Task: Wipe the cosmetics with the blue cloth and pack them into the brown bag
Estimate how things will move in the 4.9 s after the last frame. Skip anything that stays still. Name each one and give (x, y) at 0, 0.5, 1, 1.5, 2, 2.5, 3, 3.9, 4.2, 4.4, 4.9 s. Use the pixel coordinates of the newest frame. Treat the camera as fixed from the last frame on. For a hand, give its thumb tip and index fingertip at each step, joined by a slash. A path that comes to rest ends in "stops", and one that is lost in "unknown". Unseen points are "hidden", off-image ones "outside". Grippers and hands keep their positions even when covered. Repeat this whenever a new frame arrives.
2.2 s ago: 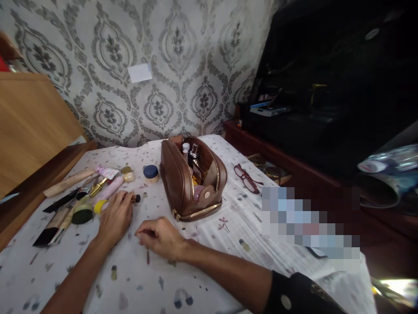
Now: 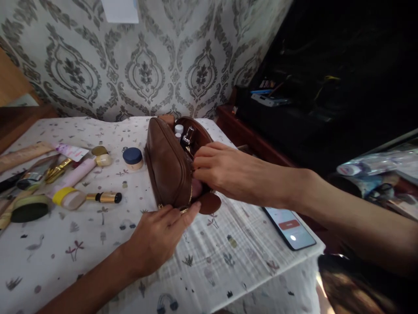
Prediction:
blue cloth: hidden hidden hidden (110, 202) (110, 232) (97, 232) (96, 232) (105, 253) (115, 247) (164, 243) hidden
gold and black makeup tube: (104, 197) (104, 197) (104, 197) (106, 204) (109, 212) (111, 221) (116, 223) (120, 236) (130, 254) (209, 236) (203, 172)
left hand: (180, 222)/(198, 204) (177, 221)/(197, 205) (135, 209)/(144, 196) (114, 201)/(112, 199) (105, 208)/(117, 201) (93, 199)/(104, 209) (100, 199)/(106, 211) (113, 216)/(121, 216) (124, 220)/(132, 212) (169, 237)/(178, 212) (188, 229)/(195, 201)
right hand: (193, 183)/(200, 190) (219, 191)/(213, 197) (197, 226)/(180, 224) (123, 223)/(113, 201) (110, 248)/(106, 210) (111, 233)/(122, 212) (108, 242)/(118, 217) (115, 242)/(118, 241) (119, 264)/(124, 251) (191, 229)/(187, 208) (199, 179)/(196, 158)

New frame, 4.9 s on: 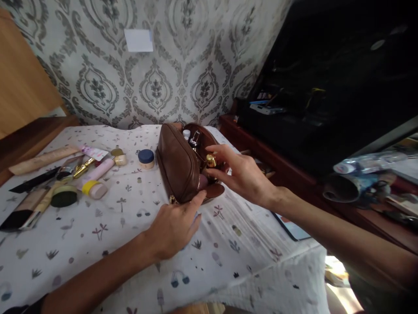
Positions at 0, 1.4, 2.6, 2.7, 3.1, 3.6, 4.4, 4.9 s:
brown leather cosmetic bag: (185, 164) (185, 164) (195, 161) (195, 162) stops
blue cloth: hidden hidden (181, 198) (179, 199) hidden hidden hidden (80, 182)
small jar with yellow lid: (94, 188) (94, 188) (94, 188) (94, 188) (94, 188) (94, 188) (94, 188) (103, 191)
left hand: (198, 214)/(204, 191) (194, 216)/(204, 192) (186, 188)/(199, 172) (184, 188)/(198, 172) (180, 192)/(191, 174) (177, 191)/(187, 174) (120, 191)/(130, 183) (100, 185)/(96, 181)
right hand: (207, 169)/(205, 152) (211, 169)/(211, 176) (203, 210)/(194, 187) (202, 209)/(193, 187) (192, 216)/(186, 205) (172, 240)/(168, 238) (134, 213)/(129, 203) (134, 212)/(131, 207)

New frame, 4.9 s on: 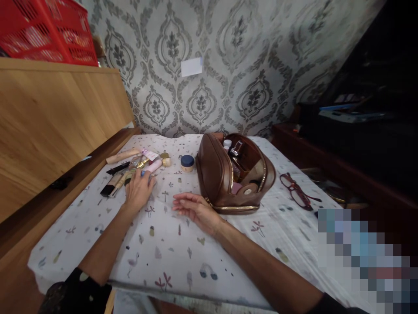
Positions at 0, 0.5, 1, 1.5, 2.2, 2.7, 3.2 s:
blue cloth: (142, 174) (152, 184) (159, 187) (166, 205) hidden hidden (174, 204)
small jar with yellow lid: (154, 183) (159, 185) (167, 187) (175, 201) (172, 208) (174, 199) (185, 193)
left hand: (153, 178)/(151, 175) (157, 179)/(156, 178) (168, 191)/(166, 184) (175, 194)/(174, 197) unknown
right hand: (177, 201)/(175, 198) (177, 202)/(176, 195) (177, 203)/(177, 193) (172, 210)/(175, 194) (169, 219)/(172, 195) (169, 212)/(175, 188) (182, 201)/(188, 183)

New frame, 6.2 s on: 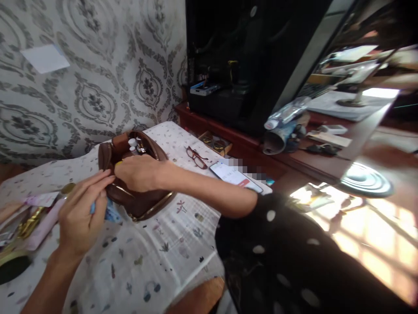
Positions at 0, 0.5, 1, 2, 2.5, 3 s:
brown leather cosmetic bag: (136, 179) (137, 175) (136, 172) (140, 168) (139, 169) (142, 178)
blue cloth: (110, 213) (110, 213) (109, 208) (113, 203) (111, 203) (120, 209)
right hand: (127, 179)/(126, 184) (137, 204)/(132, 196) (135, 213)/(127, 199) (134, 201)/(121, 200) (133, 202)/(127, 203) (152, 212)/(139, 210)

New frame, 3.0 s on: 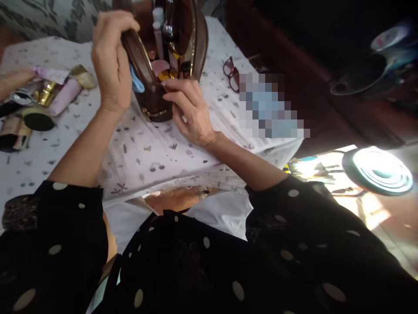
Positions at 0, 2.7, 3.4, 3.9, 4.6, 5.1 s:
brown leather cosmetic bag: (167, 54) (162, 65) (163, 57) (164, 56) (161, 51) (163, 49)
blue cloth: (137, 82) (129, 85) (132, 70) (135, 64) (107, 105) (37, 113)
jar with dark green lid: (39, 119) (39, 119) (39, 119) (39, 119) (39, 119) (57, 117)
left hand: (117, 22)/(137, 42) (109, 48)/(132, 34) (115, 50)/(135, 27) (117, 53)/(137, 20) (97, 73)/(111, 51) (34, 103)/(39, 105)
right hand: (171, 101)/(157, 98) (144, 204)/(142, 204) (179, 80)/(171, 81) (184, 87)/(173, 77) (165, 84)/(149, 71) (118, 125)/(110, 128)

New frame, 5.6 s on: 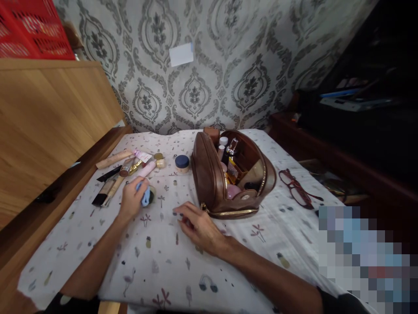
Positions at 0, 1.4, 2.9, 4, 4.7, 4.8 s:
blue cloth: (144, 194) (173, 207) (170, 212) (169, 207) (173, 215) (172, 212)
jar with dark green lid: (150, 195) (174, 216) (178, 216) (184, 215) stops
left hand: (149, 180)/(149, 188) (179, 196)/(178, 197) (184, 198)/(181, 202) (173, 196)/(177, 197) (182, 217)/(182, 205) (183, 216)/(181, 208)
right hand: (182, 221)/(171, 214) (174, 227)/(177, 208) (173, 228)/(175, 208) (179, 225)/(182, 205) (179, 222)/(180, 207) (178, 221)/(180, 206)

